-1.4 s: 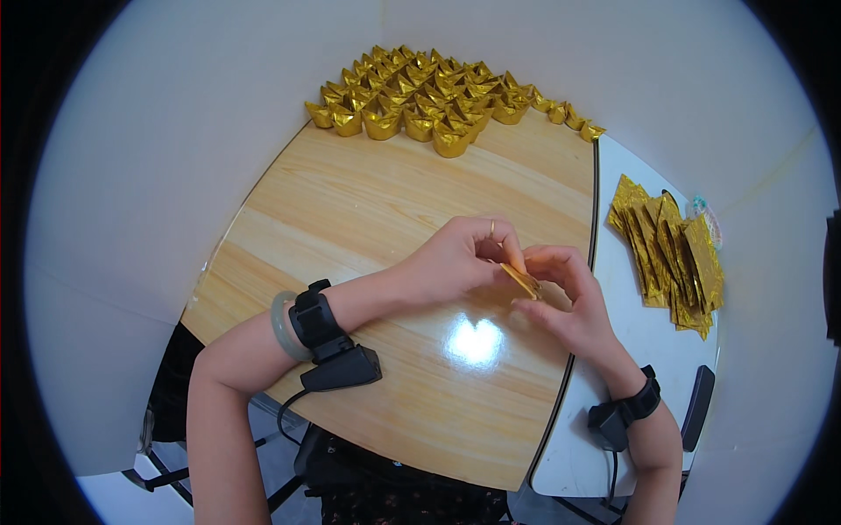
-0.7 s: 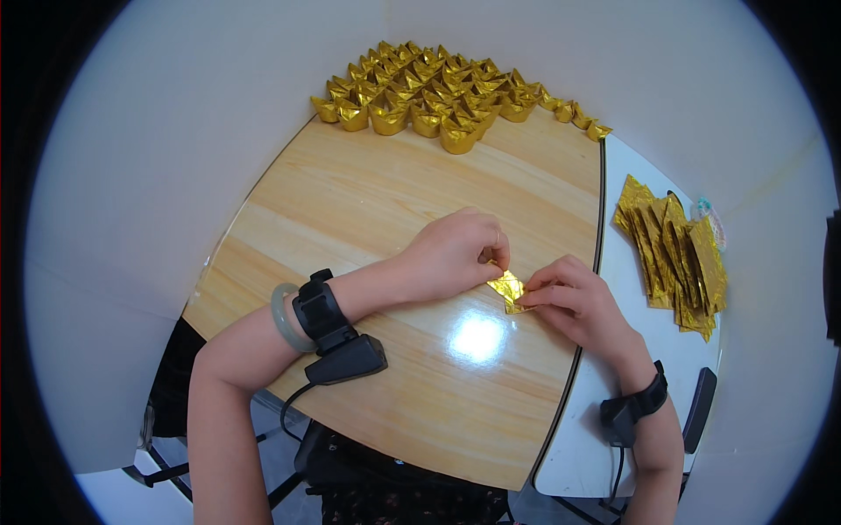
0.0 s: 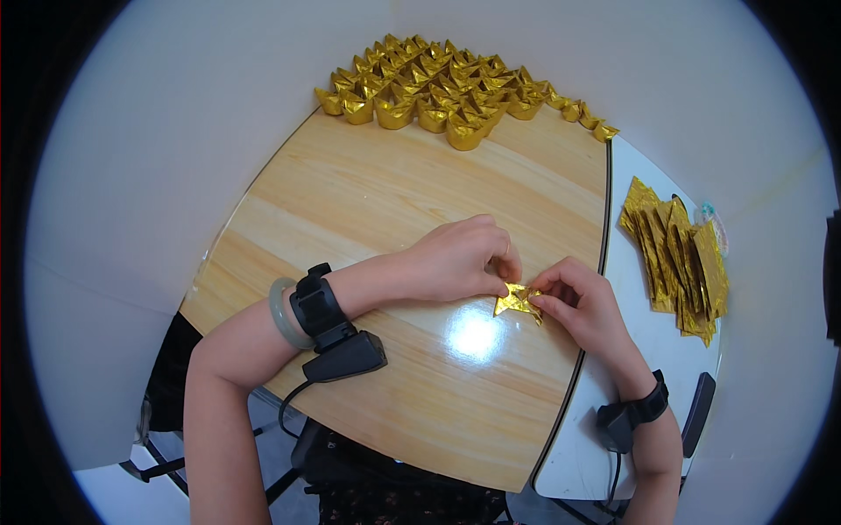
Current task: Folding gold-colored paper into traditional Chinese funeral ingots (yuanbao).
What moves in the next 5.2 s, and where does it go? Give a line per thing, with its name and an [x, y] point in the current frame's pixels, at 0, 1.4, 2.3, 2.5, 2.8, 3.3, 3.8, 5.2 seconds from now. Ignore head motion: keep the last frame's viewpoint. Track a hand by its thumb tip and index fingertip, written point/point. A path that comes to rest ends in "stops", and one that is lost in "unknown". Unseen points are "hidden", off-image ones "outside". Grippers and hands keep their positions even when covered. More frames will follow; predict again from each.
gold paper ingot: [518, 301] [516, 300] [519, 296] [516, 298] [518, 300] [523, 302] [523, 304] [532, 284]
left hand: [501, 294]/[514, 281] [504, 296]/[514, 292] [505, 310]/[509, 289] [506, 311]/[505, 289] [503, 307]/[503, 291] [507, 307]/[504, 292] [504, 305]/[498, 297] [517, 290]/[519, 282]
right hand: [535, 302]/[536, 291] [531, 303]/[539, 276] [533, 313]/[543, 290] [538, 314]/[543, 291] [546, 315]/[544, 295] [538, 307]/[540, 293] [545, 311]/[546, 306] [535, 295]/[540, 282]

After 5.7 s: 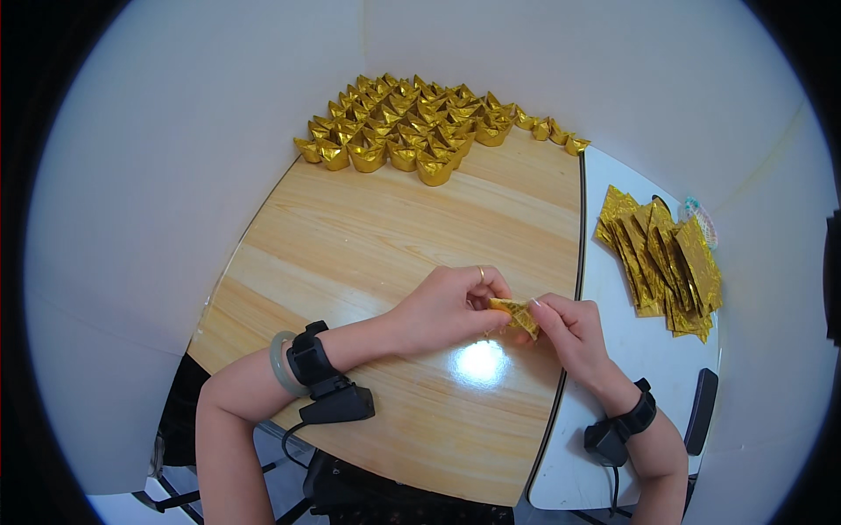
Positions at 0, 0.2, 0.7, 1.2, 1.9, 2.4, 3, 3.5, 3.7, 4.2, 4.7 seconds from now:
gold paper ingot: [515, 312] [517, 303] [522, 307] [525, 297] [526, 323] [528, 305] [522, 305] [510, 323] stops
left hand: [501, 322]/[502, 306] [503, 318]/[503, 302] [501, 305]/[507, 290] [507, 298]/[509, 289] [508, 312]/[514, 310] [503, 289]/[513, 294] [499, 303]/[510, 272] [492, 332]/[499, 319] [494, 331]/[497, 316] [488, 330]/[496, 316] [484, 323]/[499, 310]
right hand: [522, 314]/[521, 319] [521, 310]/[520, 322] [518, 318]/[529, 319] [550, 281]/[530, 284] [540, 301]/[526, 314] [546, 292]/[529, 280] [539, 287]/[526, 277] [532, 292]/[532, 277] [533, 320]/[535, 311] [533, 334]/[533, 317] [536, 333]/[531, 315]

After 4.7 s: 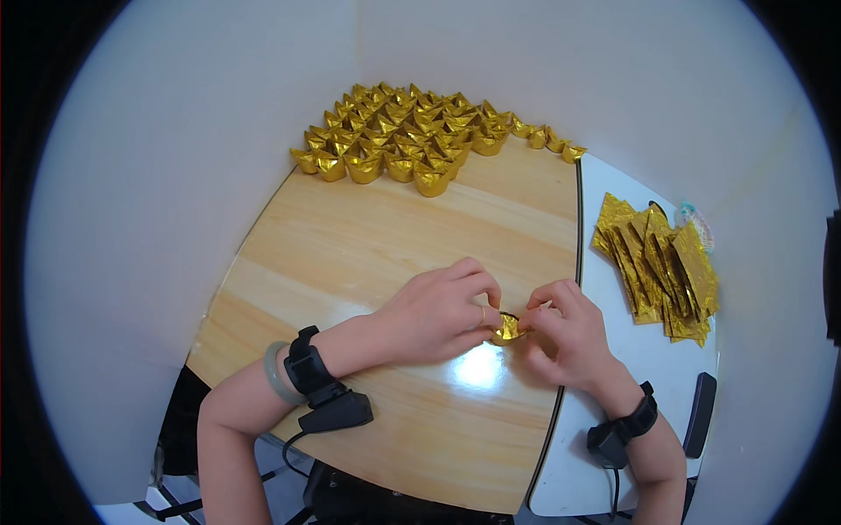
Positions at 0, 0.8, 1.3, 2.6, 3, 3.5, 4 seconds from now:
gold paper ingot: [506, 329] [488, 334] [499, 319] [556, 149] stops
gold foil paper sheet with tan back: hidden hidden hidden [684, 262] [697, 257] [521, 289] [483, 296]
left hand: [483, 333]/[498, 320] [490, 307]/[500, 298] [482, 294]/[486, 287] [461, 275]/[470, 276] [465, 274]/[476, 273] [466, 273]/[485, 246] [470, 316]/[479, 291]
right hand: [534, 342]/[530, 325] [516, 349]/[513, 338] [523, 333]/[524, 320] [664, 292]/[674, 284] [689, 271]/[685, 269] [558, 261]/[549, 263] [518, 345]/[509, 295]

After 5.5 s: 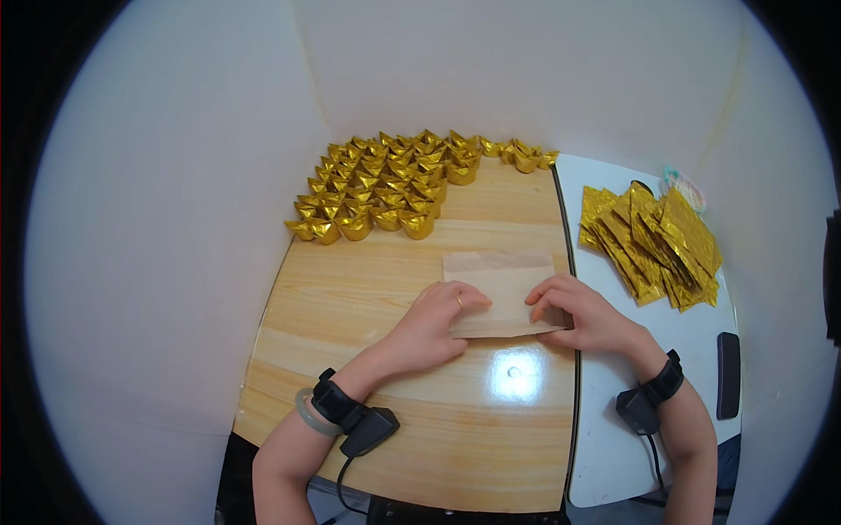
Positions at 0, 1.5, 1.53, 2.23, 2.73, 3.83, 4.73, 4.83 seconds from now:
gold foil paper sheet with tan back: [499, 295] [502, 309] [503, 310] [502, 313] [510, 316] [495, 309] [494, 322] [491, 321]
left hand: [457, 338]/[482, 313] [499, 373]/[518, 323] [497, 373]/[517, 324] [464, 294]/[468, 295] [465, 291]/[469, 296] [440, 317]/[457, 321] [484, 358]/[498, 355] [484, 358]/[492, 353]
right hand: [550, 337]/[537, 319] [514, 368]/[521, 290] [514, 368]/[523, 290] [545, 287]/[536, 296] [557, 271]/[543, 283] [537, 332]/[527, 321] [551, 380]/[525, 361] [548, 377]/[523, 355]

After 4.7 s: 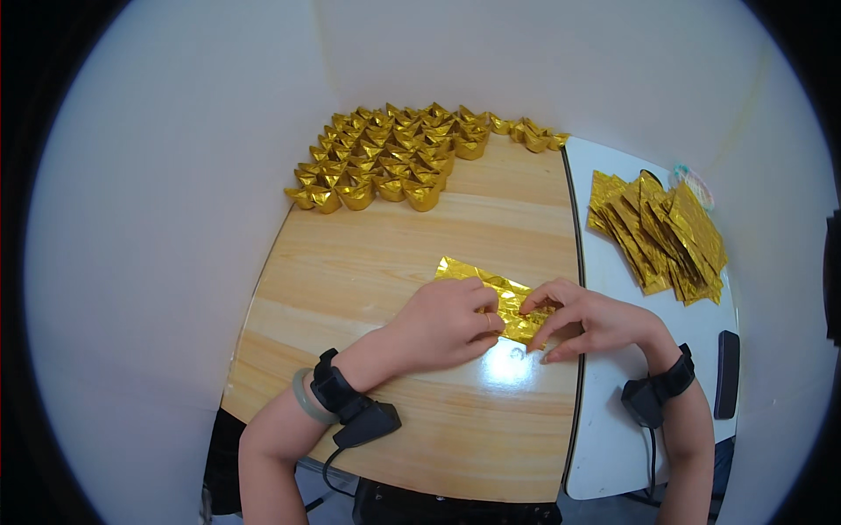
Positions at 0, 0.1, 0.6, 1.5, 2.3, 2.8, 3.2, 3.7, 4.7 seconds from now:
gold foil paper sheet with tan back: [497, 301] [493, 299] [492, 296] [487, 292] [486, 291] [510, 292] [511, 292] [519, 301] [517, 300]
left hand: [484, 337]/[499, 335] [484, 338]/[493, 332] [491, 329]/[491, 322] [492, 339]/[477, 334] [488, 329]/[493, 322] [475, 308]/[486, 295] [467, 309]/[493, 295] [476, 315]/[500, 302] [483, 327]/[492, 319]
right hand: [552, 364]/[527, 343] [550, 361]/[525, 337] [538, 350]/[522, 316] [539, 315]/[536, 305] [540, 318]/[519, 291] [520, 364]/[520, 332] [522, 342]/[501, 310] [552, 335]/[524, 301] [549, 331]/[534, 301]

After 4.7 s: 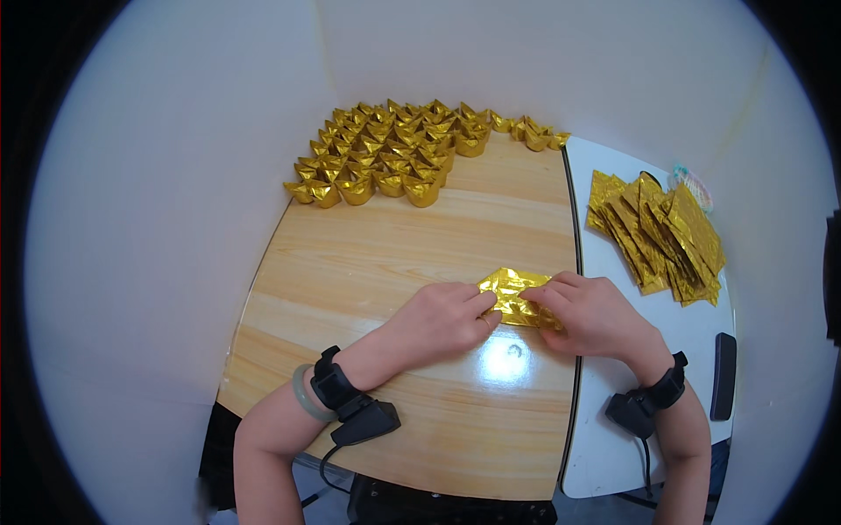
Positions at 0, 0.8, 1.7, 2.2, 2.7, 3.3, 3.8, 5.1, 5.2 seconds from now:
left hand: [481, 325]/[490, 317] [488, 331]/[492, 321] [481, 332]/[515, 313] [488, 316]/[501, 287] [480, 314]/[476, 294] [481, 327]/[491, 309] [478, 330]/[504, 308] [472, 338]/[496, 320] [466, 337]/[489, 320]
right hand: [547, 330]/[533, 300] [545, 300]/[540, 285] [529, 283]/[534, 276] [533, 286]/[538, 272] [530, 290]/[534, 280] [548, 317]/[545, 311] [525, 371]/[519, 296] [489, 372]/[515, 282] [492, 371]/[518, 282]

